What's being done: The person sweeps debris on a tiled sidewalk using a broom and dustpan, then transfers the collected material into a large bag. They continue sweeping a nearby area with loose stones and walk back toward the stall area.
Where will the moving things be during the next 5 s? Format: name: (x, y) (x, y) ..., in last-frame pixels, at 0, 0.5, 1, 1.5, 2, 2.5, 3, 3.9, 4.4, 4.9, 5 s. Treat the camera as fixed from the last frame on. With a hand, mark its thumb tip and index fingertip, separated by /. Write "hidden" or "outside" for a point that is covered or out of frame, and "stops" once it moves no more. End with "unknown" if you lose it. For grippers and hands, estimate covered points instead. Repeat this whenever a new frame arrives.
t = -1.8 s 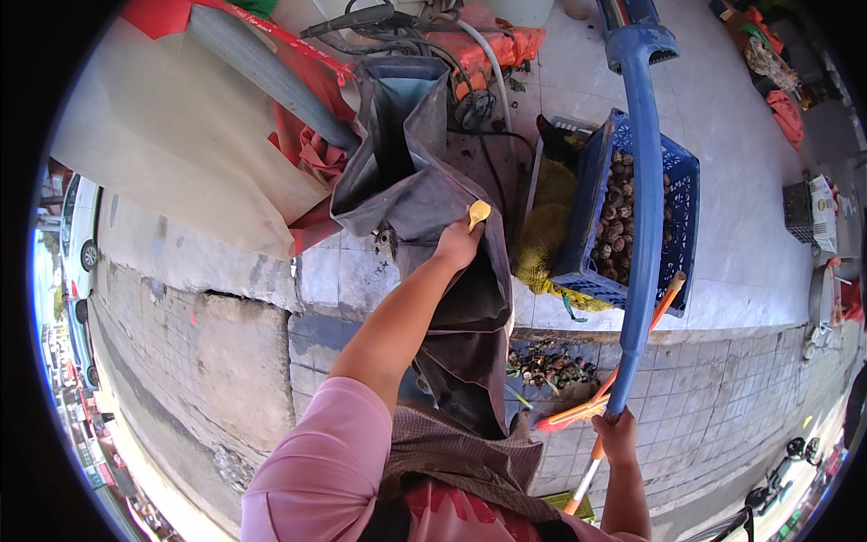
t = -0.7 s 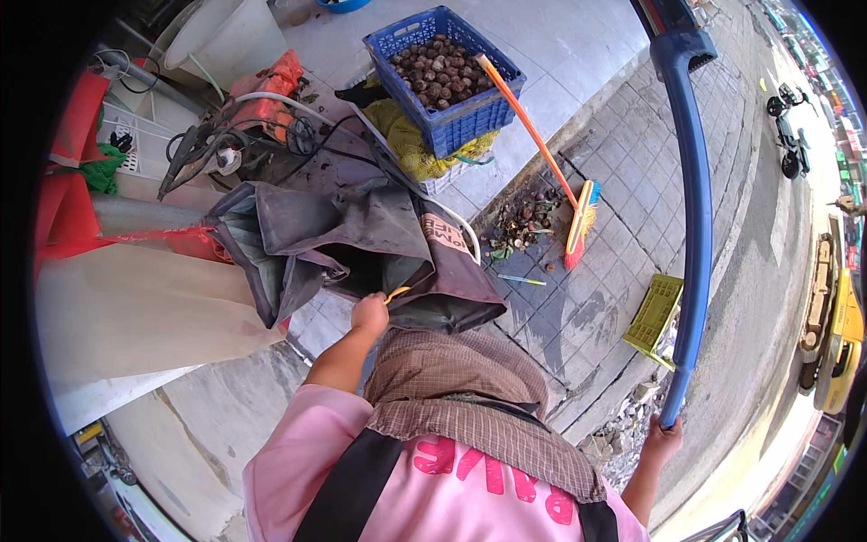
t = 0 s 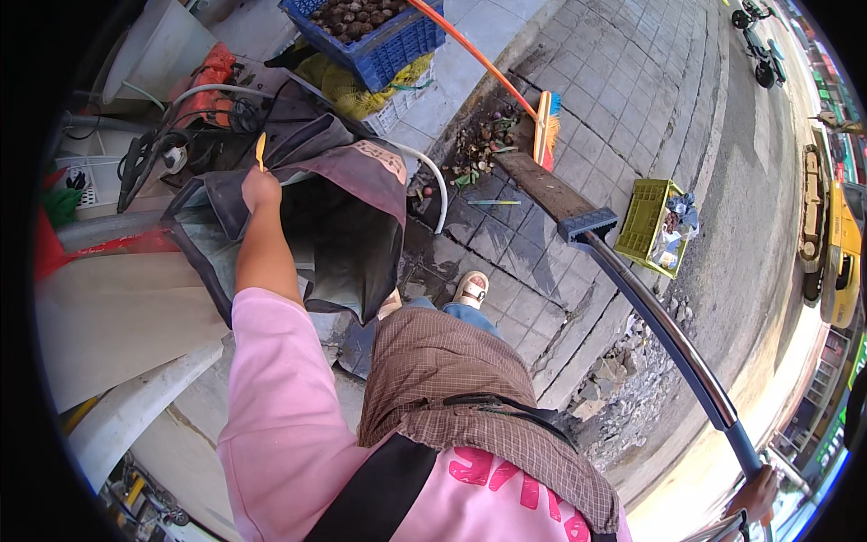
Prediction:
yellow plastic spoon: (260, 150) (261, 226) (351, 262) (214, 178) (198, 224) (222, 299) (212, 248) (211, 278) (206, 282) (218, 306) (217, 308)
blue and orange flat mop: (718, 406) (556, 384) (418, 302) (235, 307) (128, 229) (155, 194) (182, 204) (204, 258) (196, 282) (208, 317) (210, 319)
large dark fabric bag: (298, 217) (204, 260) (216, 250) (196, 206) (163, 246) (127, 301) (127, 301) (310, 198) (239, 201) (200, 173) (207, 175)
left hand: (267, 170)/(264, 169) (267, 227)/(266, 222) (334, 267)/(334, 262) (222, 194)/(219, 194) (208, 231)/(209, 226) (227, 299)/(219, 293) (221, 252)/(207, 236) (226, 268)/(218, 260) (221, 266)/(213, 263) (230, 286)/(220, 283) (230, 286)/(220, 283)
right hand: (762, 479)/(768, 471) (660, 410)/(659, 414) (551, 308)/(540, 310) (222, 307)/(209, 324) (82, 239)/(83, 230) (110, 199)/(113, 191) (123, 265)/(117, 257) (451, 172)/(458, 185) (274, 125)/(278, 125) (195, 112)/(198, 101) (217, 133)/(209, 114)

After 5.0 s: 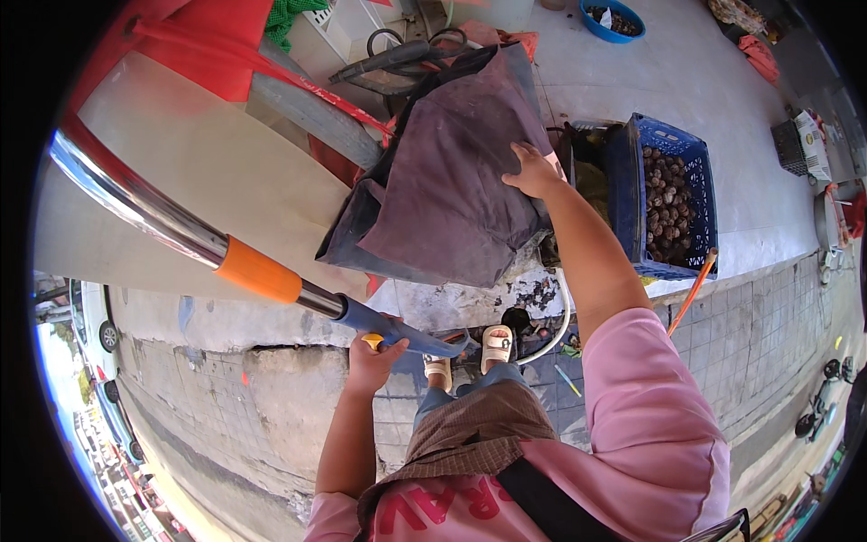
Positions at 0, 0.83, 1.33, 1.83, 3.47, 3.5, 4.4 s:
yellow plastic spoon: (373, 340) (374, 275) (407, 362) (347, 423) (306, 420) (303, 419) (505, 464)
blue and orange flat mop: (339, 308) (358, 212) (486, 323) (289, 411) (231, 269) stops
large dark fabric bag: (447, 169) (458, 199) stops
left hand: (403, 341)/(394, 324) (405, 292)/(392, 267) (417, 367)/(412, 347) (350, 424)/(347, 417) (311, 429)/(312, 426) (309, 426)/(311, 425) (507, 473)/(502, 464)
right hand: (506, 172)/(515, 141) (445, 315)/(448, 270) (432, 349)/(446, 332) (278, 426)/(274, 417) (505, 455)/(519, 446) (516, 466)/(529, 458) (624, 484)/(627, 477)

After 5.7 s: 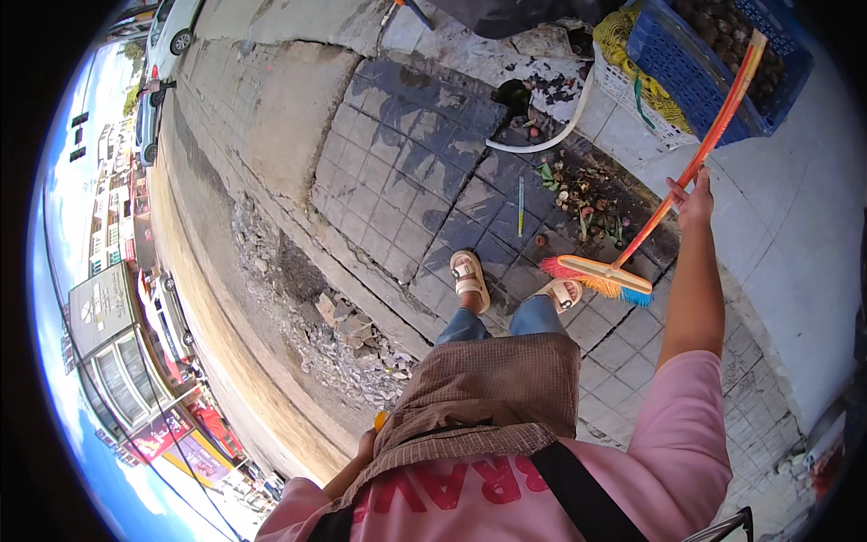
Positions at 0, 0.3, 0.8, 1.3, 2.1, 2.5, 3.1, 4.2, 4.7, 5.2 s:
yellow plastic spoon: (381, 421) (406, 441) (415, 406) (547, 498) (386, 525) (392, 497) (276, 414) (191, 433) (224, 344) (203, 359)
orange broom with multicolored bristles: (684, 180) (651, 164) (663, 405) (674, 399) (513, 390) (533, 385) (362, 339) (252, 339) (303, 267) (261, 287)
left hand: (382, 434)/(382, 434) (404, 447)/(412, 450) (419, 416)/(417, 416) (563, 510)/(584, 493) (403, 523)/(441, 525) (410, 510)/(438, 512) (278, 413)/(299, 428) (190, 432)/(215, 435) (220, 337)/(238, 352) (198, 356)/(213, 360)
right hand: (706, 168)/(696, 169) (659, 164)/(637, 177) (672, 389)/(672, 382) (675, 379)/(676, 375) (518, 344)/(518, 342) (557, 317)/(558, 318) (411, 298)/(416, 295) (289, 315)/(291, 318) (362, 255)/(366, 251) (331, 259)/(332, 258)

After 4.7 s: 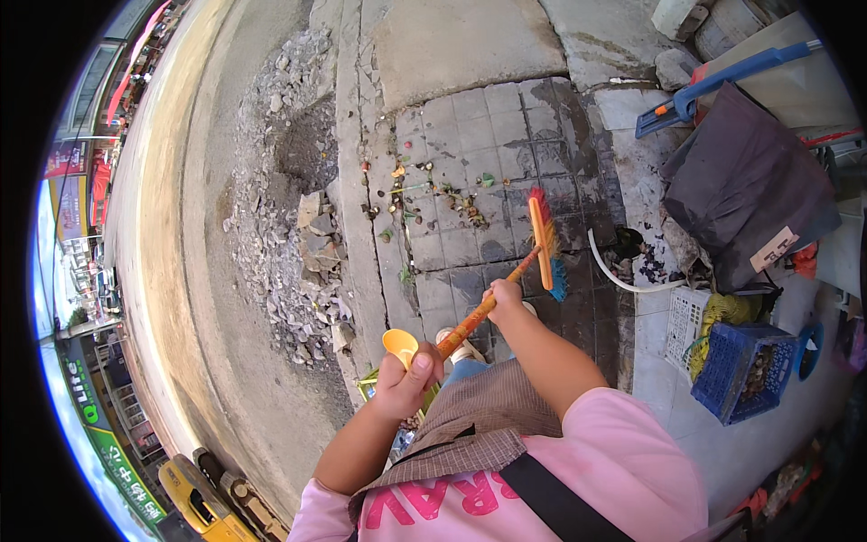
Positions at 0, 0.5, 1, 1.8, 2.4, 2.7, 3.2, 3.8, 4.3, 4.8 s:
yellow plastic spoon: (402, 350) (291, 305) (215, 197) (246, 140) (179, 218) (251, 306) (325, 407) (343, 404) (326, 391) (344, 411)
orange broom with multicolored bristles: (496, 295) (441, 272) (298, 197) (348, 144) (314, 152) (386, 176) (443, 237) (414, 237) (358, 201) (440, 252)
left hand: (423, 353)/(430, 378) (302, 311)/(333, 336) (215, 192)/(231, 215) (248, 135)/(261, 149) (182, 212)/(200, 202) (256, 296)/(272, 297) (331, 401)/(343, 406) (349, 402)/(360, 410) (329, 385)/(343, 390) (352, 409)/(363, 418)
right hand: (491, 283)/(493, 281) (466, 264)/(469, 264) (332, 204)/(336, 206) (388, 163)/(392, 162) (305, 158)/(308, 156) (452, 207)/(442, 182) (530, 306)/(512, 274) (482, 299)/(468, 273) (386, 230)/(377, 205) (516, 315)/(502, 290)

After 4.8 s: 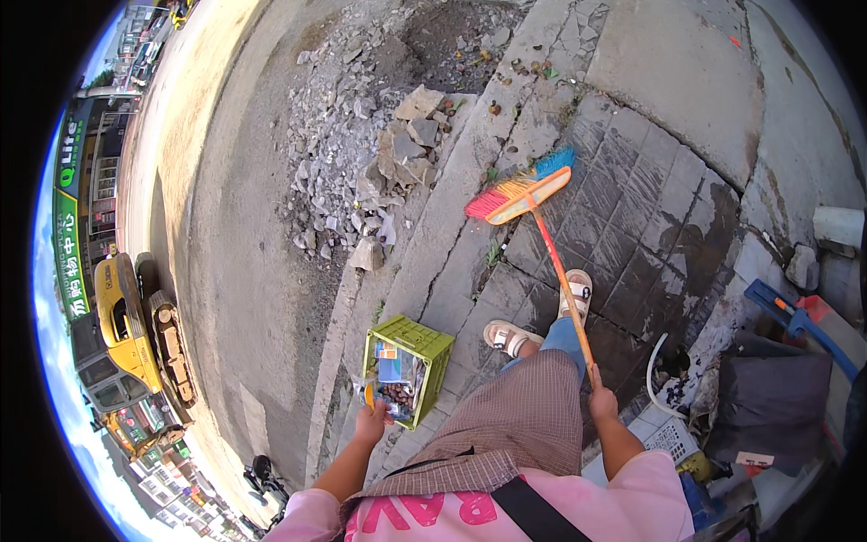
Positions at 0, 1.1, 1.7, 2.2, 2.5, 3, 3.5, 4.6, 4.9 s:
yellow plastic spoon: (370, 397) (382, 382) (403, 340) (428, 340) (441, 329) (450, 317) (468, 291) (469, 340) (468, 324)
orange broom with multicolored bristles: (564, 282) (544, 153) (557, 85) (564, 49) outside (564, 94) (609, 143) (586, 130) (563, 107)
left hand: (382, 402)/(388, 414) (394, 382)/(407, 391) (417, 334)/(429, 349) (442, 336)/(455, 353) (453, 326)/(468, 340) (463, 312)/(477, 329) (482, 284)/(497, 299) (481, 334)/(495, 347) (481, 320)/(495, 332)
right hand: (594, 395)/(598, 366) (562, 231)/(571, 199) (588, 124)/(583, 104) (624, 94)/(615, 78) (617, 48)/(604, 25) (637, 142)/(640, 136) (692, 244)/(698, 236) (675, 224)/(680, 217) (651, 166)/(653, 157)

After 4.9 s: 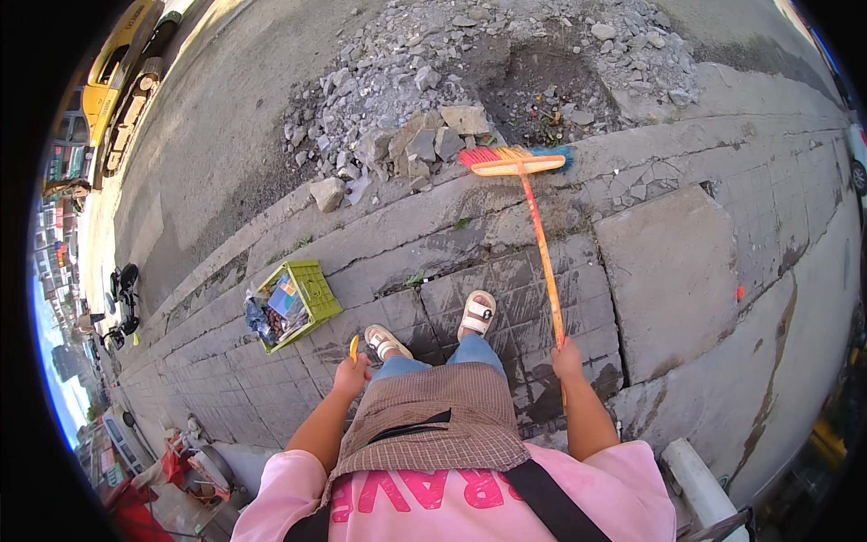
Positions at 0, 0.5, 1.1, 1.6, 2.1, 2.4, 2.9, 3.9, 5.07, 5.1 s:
yellow plastic spoon: (354, 350) (343, 373) (356, 406) (410, 512) (424, 422) (461, 470) (404, 456) (421, 416) (458, 493) (461, 498)
orange broom with multicolored bristles: (545, 257) (547, 258) (442, 320) (411, 332) (602, 156) (556, 172) (425, 354) (691, 117) (408, 486) (408, 500)
left hand: (363, 354)/(367, 366) (351, 374)/(358, 385) (363, 407)/(375, 413) (414, 506)/(425, 505) (427, 421)/(439, 417) (464, 464)/(478, 462) (407, 452)/(421, 448) (430, 418)/(443, 417) (472, 494)/(463, 488) (475, 499)/(464, 494)
right hand: (553, 350)/(562, 345) (563, 344)/(570, 337) (545, 376)/(553, 361) (480, 311)/(463, 310) (677, 137)/(671, 123) (672, 150)/(659, 132) (483, 314)/(483, 302) (640, 195)/(642, 188) (444, 483)/(442, 483) (435, 499)/(434, 499)

